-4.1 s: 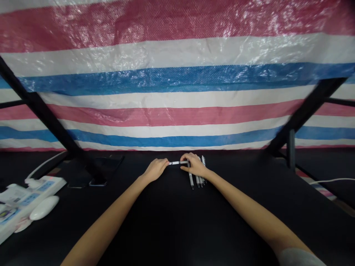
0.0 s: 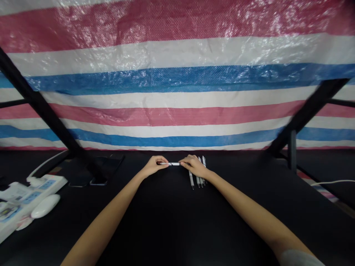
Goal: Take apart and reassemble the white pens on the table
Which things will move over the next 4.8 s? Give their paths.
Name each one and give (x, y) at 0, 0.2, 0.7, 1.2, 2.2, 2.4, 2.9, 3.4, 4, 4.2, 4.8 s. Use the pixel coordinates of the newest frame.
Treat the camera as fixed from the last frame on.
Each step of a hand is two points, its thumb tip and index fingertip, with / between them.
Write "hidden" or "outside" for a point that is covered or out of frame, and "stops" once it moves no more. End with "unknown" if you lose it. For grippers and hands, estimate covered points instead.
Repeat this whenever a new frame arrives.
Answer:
left hand: (169, 165)/(168, 163) (169, 163)/(168, 162) (169, 164)/(168, 163) (169, 165)/(168, 163) (168, 162)/(167, 161) (168, 162)/(167, 160) (168, 162)/(167, 160) (168, 162)/(167, 160) (167, 160)/(166, 157) (161, 153)/(161, 150) (163, 156)/(162, 155)
right hand: (181, 164)/(179, 164) (181, 166)/(180, 162) (181, 166)/(179, 165) (180, 165)/(180, 168) (180, 166)/(182, 167) (180, 165)/(181, 166) (179, 166)/(181, 165) (179, 164)/(181, 169) (182, 161)/(181, 169) (190, 151)/(183, 160) (192, 148)/(185, 159)

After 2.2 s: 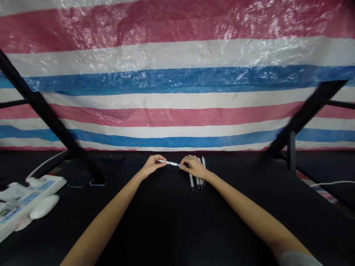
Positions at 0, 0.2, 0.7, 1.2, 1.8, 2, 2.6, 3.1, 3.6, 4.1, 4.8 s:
white pen with grey grip: (173, 163) (173, 163) (173, 164) (172, 164) (172, 162) (170, 160) (170, 165) (162, 173) (164, 173) (163, 176) (162, 173)
left hand: (167, 163)/(166, 161) (167, 163)/(166, 161) (167, 162)/(166, 161) (167, 163)/(166, 161) (166, 160)/(166, 157) (160, 154)/(161, 151) (163, 157)/(162, 155) (166, 161)/(168, 154) (166, 159)/(169, 154) (167, 161)/(169, 158) (165, 160)/(167, 155)
right hand: (180, 167)/(182, 167) (179, 166)/(181, 166) (179, 167)/(181, 166) (179, 165)/(180, 170) (181, 161)/(181, 169) (189, 151)/(183, 161) stops

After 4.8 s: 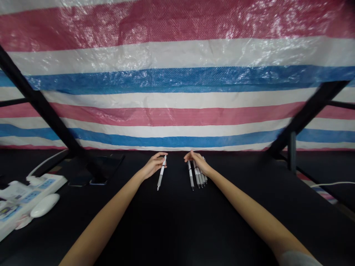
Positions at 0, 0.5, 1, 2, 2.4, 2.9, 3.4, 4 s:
white pen with grey grip: (191, 174) (191, 174) (191, 174) (191, 174) (191, 174) (191, 177) (190, 173) (181, 160)
left hand: (166, 159)/(168, 154) (167, 160)/(167, 158) (166, 159)/(167, 155) (165, 159)/(167, 155) (163, 161)/(164, 158) (165, 163)/(166, 162) (166, 163)/(168, 160) (172, 162)/(173, 159)
right hand: (191, 150)/(185, 159) (191, 150)/(185, 159) (191, 150)/(185, 159) (191, 150)/(185, 159) (192, 149)/(187, 157) (186, 172)/(191, 171) (190, 173)/(188, 172) (186, 161)/(183, 159)

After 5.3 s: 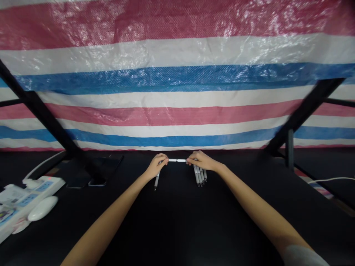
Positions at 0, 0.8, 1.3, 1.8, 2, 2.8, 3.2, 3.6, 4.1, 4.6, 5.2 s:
white pen with grey grip: (181, 160) (181, 160) (181, 161) (180, 161) (179, 163) (174, 161) (174, 161) (175, 162) (177, 161) stops
left hand: (168, 159)/(167, 165) (168, 160)/(167, 166) (168, 160)/(167, 165) (166, 157)/(165, 167) (165, 155)/(162, 169) (158, 152)/(156, 161) (157, 151)/(155, 160) (159, 153)/(156, 162) (162, 154)/(160, 163) (164, 156)/(165, 164) (167, 158)/(165, 165)
right hand: (187, 161)/(188, 166) (187, 164)/(187, 158) (189, 165)/(187, 158) (188, 164)/(188, 165) (188, 167)/(189, 166) (192, 167)/(193, 164) (192, 165)/(194, 163) (192, 165)/(194, 162) (191, 165)/(192, 162) (187, 166)/(189, 164) (186, 166)/(187, 165)

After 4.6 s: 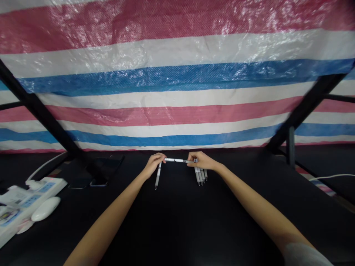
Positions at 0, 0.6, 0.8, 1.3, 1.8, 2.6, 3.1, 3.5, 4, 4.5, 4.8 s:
white pen with grey grip: (179, 160) (180, 161) (180, 161) (179, 160) (179, 161) (176, 161) (177, 161) (177, 162) (177, 162) (169, 163) (159, 171)
left hand: (165, 156)/(165, 163) (167, 157)/(166, 164) (167, 157)/(166, 164) (167, 159)/(168, 156) (167, 158)/(166, 159) (164, 157)/(163, 157) (164, 158)/(164, 158) (165, 158)/(164, 158) (164, 158)/(164, 158) (157, 154)/(156, 152) (156, 153)/(156, 152)

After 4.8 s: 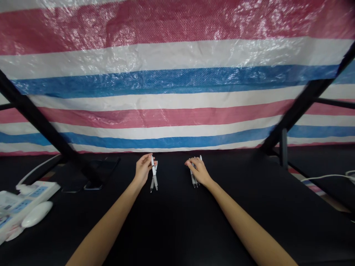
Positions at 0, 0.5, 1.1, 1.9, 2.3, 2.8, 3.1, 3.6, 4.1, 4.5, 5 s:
left hand: (152, 155)/(152, 154) (150, 155)/(151, 156) (152, 156)/(151, 157) (159, 154)/(159, 154) (159, 154)/(159, 155) (159, 154)/(159, 154) (159, 154)/(159, 153) (161, 155)/(159, 154) (164, 159)/(163, 156) (161, 160)/(163, 156) (161, 158)/(162, 156)
right hand: (187, 161)/(185, 166) (188, 160)/(187, 167) (188, 160)/(187, 168) (188, 160)/(187, 168) (188, 160)/(187, 168) (188, 160)/(187, 168) (188, 160)/(187, 168) (188, 160)/(187, 168) (192, 158)/(189, 166) (192, 158)/(192, 165) (198, 160)/(201, 163)

